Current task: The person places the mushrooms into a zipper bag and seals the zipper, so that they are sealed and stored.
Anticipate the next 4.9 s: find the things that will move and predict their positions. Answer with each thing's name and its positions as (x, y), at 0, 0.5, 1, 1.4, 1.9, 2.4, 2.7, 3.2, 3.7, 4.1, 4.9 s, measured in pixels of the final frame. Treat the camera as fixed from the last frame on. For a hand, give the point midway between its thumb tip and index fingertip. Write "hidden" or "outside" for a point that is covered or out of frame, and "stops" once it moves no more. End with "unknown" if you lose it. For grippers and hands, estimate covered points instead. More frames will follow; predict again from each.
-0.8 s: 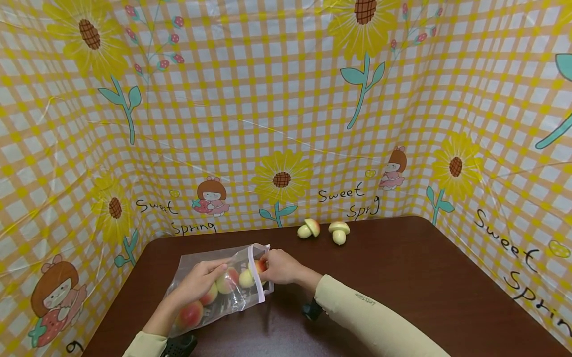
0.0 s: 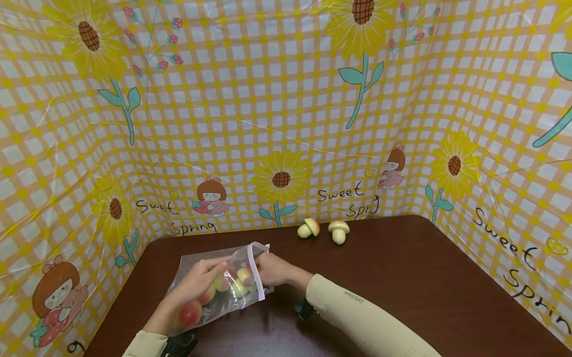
right hand: (267, 280) (266, 278) (273, 268) (287, 257) (302, 247) (315, 238) (322, 235) (334, 230) (345, 232) (353, 236) (355, 239)

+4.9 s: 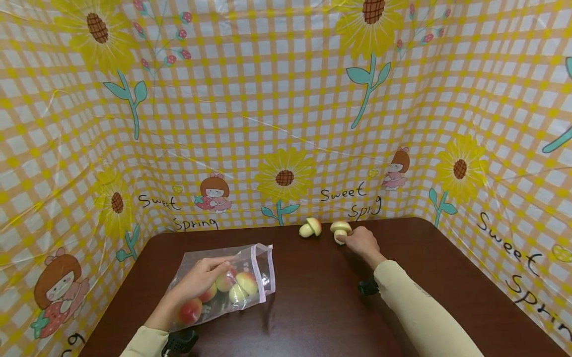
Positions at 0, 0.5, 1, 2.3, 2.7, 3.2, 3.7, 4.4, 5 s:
yellow toy mushroom with red cap: (341, 231) (340, 231) (340, 230) (330, 234) (323, 235) (313, 236) (300, 241) (284, 252) (271, 260)
right hand: (357, 239) (356, 238) (356, 238) (348, 244) (342, 245) (335, 247) (326, 250) (308, 259) (298, 267)

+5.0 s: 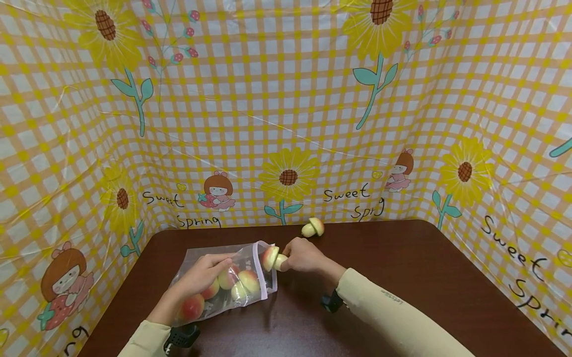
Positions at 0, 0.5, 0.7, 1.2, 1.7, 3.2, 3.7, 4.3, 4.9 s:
yellow toy mushroom with red cap: (273, 259) (267, 263) (265, 264) (253, 265) (248, 266) (248, 271) stops
right hand: (300, 266) (295, 268) (291, 269) (281, 270) (276, 269) (295, 256) (306, 251) (315, 239) (324, 229)

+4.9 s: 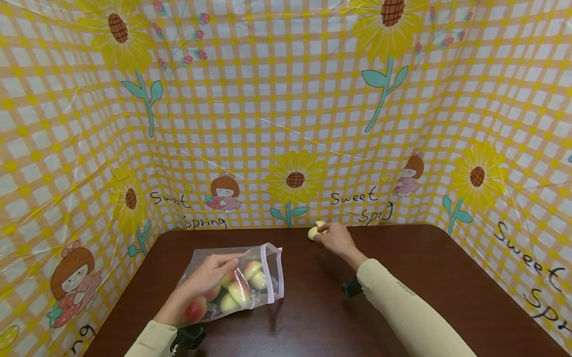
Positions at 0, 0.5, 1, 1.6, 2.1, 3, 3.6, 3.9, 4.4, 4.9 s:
yellow toy mushroom with red cap: (317, 230) (318, 230) (318, 230) (318, 230) (318, 230) (319, 231) (313, 239) (310, 243) (308, 245) (306, 247)
right hand: (331, 232) (337, 228) (338, 227) (337, 226) (337, 226) (340, 225) (336, 231) (331, 237) (332, 240) (330, 241)

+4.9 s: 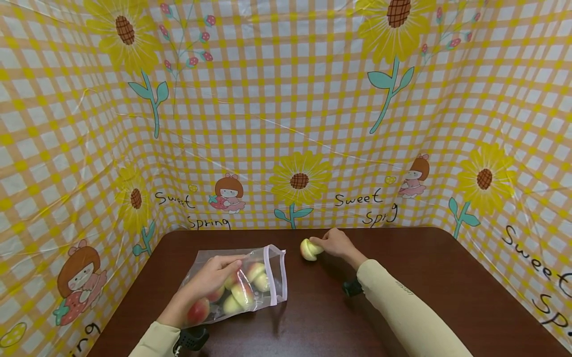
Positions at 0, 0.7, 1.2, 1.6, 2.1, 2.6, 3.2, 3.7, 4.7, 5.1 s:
yellow toy mushroom with red cap: (310, 249) (308, 251) (306, 253) (302, 256) (296, 261) (288, 265) (281, 269) (278, 269) (262, 289) (262, 288)
right hand: (334, 243) (331, 247) (327, 249) (322, 251) (316, 255) (309, 259) (301, 263) (295, 263) (288, 279) (288, 282)

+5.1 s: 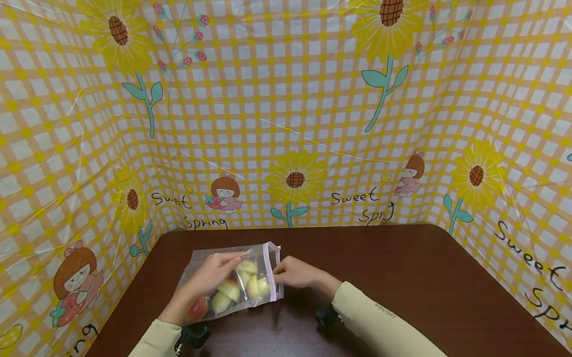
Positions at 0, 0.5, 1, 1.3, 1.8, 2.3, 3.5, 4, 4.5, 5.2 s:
left hand: (261, 254) (262, 255) (265, 260) (269, 264) (273, 270) (274, 269) (285, 238) (289, 240) (291, 244) (293, 245)
right hand: (285, 281) (283, 285) (296, 273) (306, 262) (308, 255) (304, 252) (301, 252) (299, 253) (297, 251) (295, 250)

